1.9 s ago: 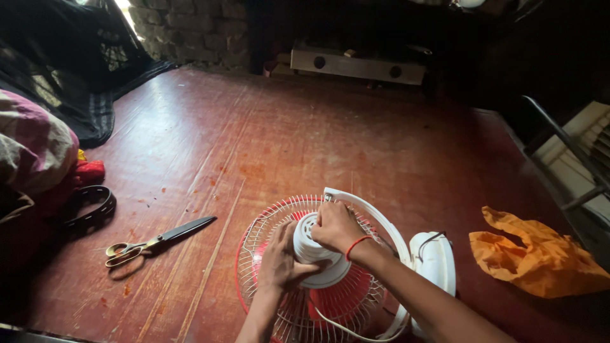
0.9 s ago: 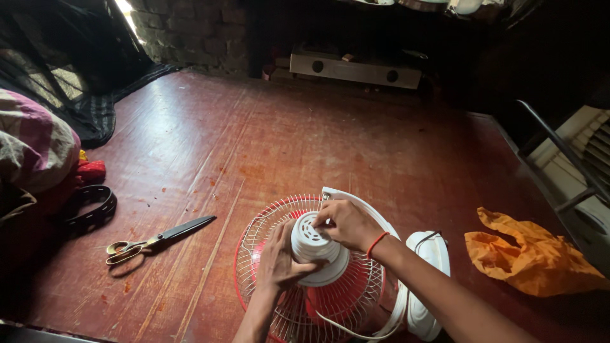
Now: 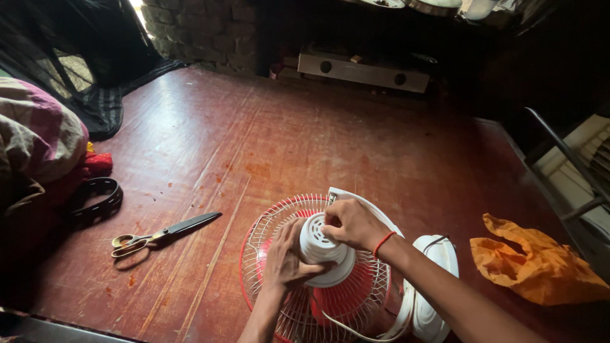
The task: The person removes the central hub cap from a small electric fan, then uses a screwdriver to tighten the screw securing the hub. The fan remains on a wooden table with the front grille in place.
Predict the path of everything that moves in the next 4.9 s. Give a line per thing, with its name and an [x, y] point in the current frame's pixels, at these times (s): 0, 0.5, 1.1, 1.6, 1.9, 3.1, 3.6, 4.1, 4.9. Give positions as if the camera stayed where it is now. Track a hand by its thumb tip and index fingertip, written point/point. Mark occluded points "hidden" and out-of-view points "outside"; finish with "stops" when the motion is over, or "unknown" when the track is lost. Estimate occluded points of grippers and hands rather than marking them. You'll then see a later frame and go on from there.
left hand: [327, 268]/[304, 219] [327, 267]/[305, 218] [328, 268]/[304, 217] [328, 268]/[304, 219] [329, 269]/[304, 220] [328, 268]/[305, 219] [331, 266]/[306, 217] [342, 249]/[313, 215] [341, 250]/[313, 214]
right hand: [324, 231]/[330, 225] [324, 229]/[331, 224] [331, 232]/[325, 227] [324, 231]/[334, 229] [328, 233]/[327, 227] [352, 268]/[359, 268] outside unknown

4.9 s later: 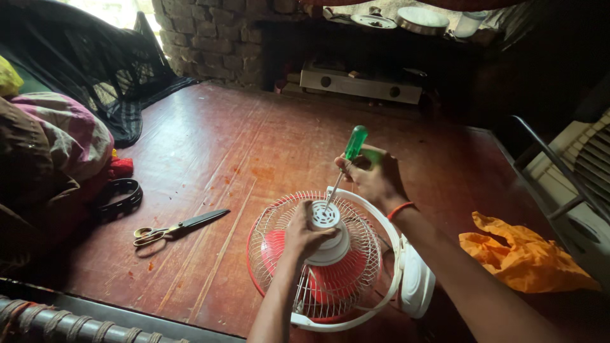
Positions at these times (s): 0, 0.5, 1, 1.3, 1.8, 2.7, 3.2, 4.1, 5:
green-handled screwdriver: [346, 162] [340, 164] [338, 162] [337, 160] [330, 156] [338, 155] [319, 168] [340, 164] [336, 168]
right hand: [338, 162]/[342, 162] [330, 163]/[336, 164] [329, 160]/[335, 163] [327, 157]/[336, 164] [317, 157]/[328, 120] [327, 130]/[340, 117] [312, 155]/[300, 132] [341, 158]/[342, 141] [329, 158]/[338, 154]

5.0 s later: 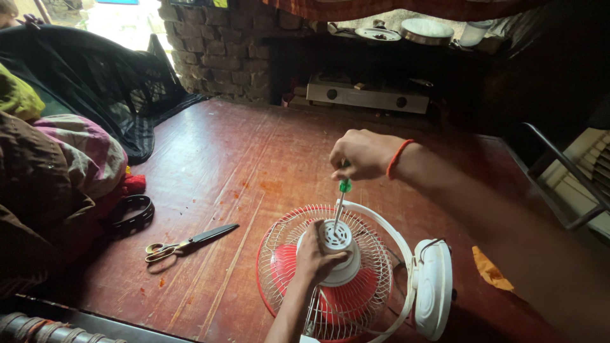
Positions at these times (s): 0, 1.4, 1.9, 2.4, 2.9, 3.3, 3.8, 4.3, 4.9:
green-handled screwdriver: [344, 189] [358, 184] [354, 184] [354, 186] [354, 185] [348, 185] [337, 182] [342, 178] [336, 181]
right hand: [336, 178]/[346, 174] [354, 167]/[369, 165] [355, 174]/[358, 165] [353, 177]/[358, 166] [353, 177]/[357, 167] [347, 178]/[352, 169] [338, 178]/[334, 159] [334, 164]/[344, 147] [318, 150]/[326, 142]

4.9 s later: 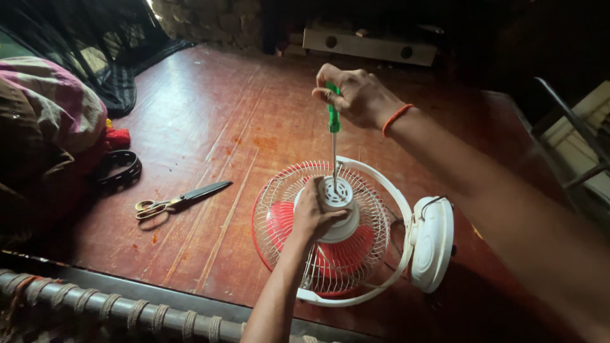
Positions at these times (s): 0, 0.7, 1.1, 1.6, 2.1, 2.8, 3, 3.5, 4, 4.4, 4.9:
right hand: [316, 94]/[325, 85] [315, 104]/[315, 86] [333, 104]/[316, 81] [333, 99]/[318, 81] [330, 93]/[319, 84] [317, 104]/[333, 87] [330, 101]/[327, 88] [325, 100]/[343, 86] [341, 103]/[330, 86] [331, 110]/[332, 89] [333, 108]/[336, 93]

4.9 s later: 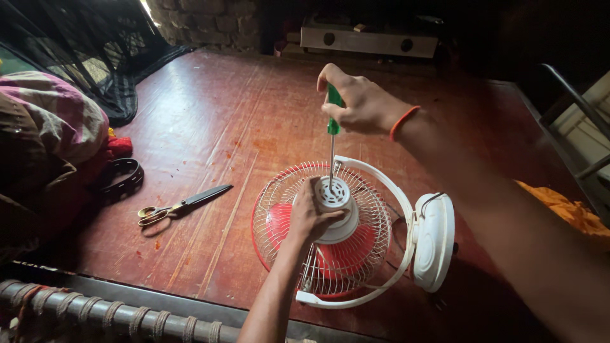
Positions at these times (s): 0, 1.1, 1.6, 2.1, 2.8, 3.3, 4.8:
green-handled screwdriver: [333, 132] [330, 131] [320, 132] [317, 131] [319, 134] [317, 131] [327, 131]
right hand: [325, 108]/[327, 92] [324, 112]/[323, 92] [312, 116]/[310, 96] [308, 116]/[304, 96] [309, 118]/[307, 98] [306, 113]/[295, 93] [305, 110]/[322, 87]

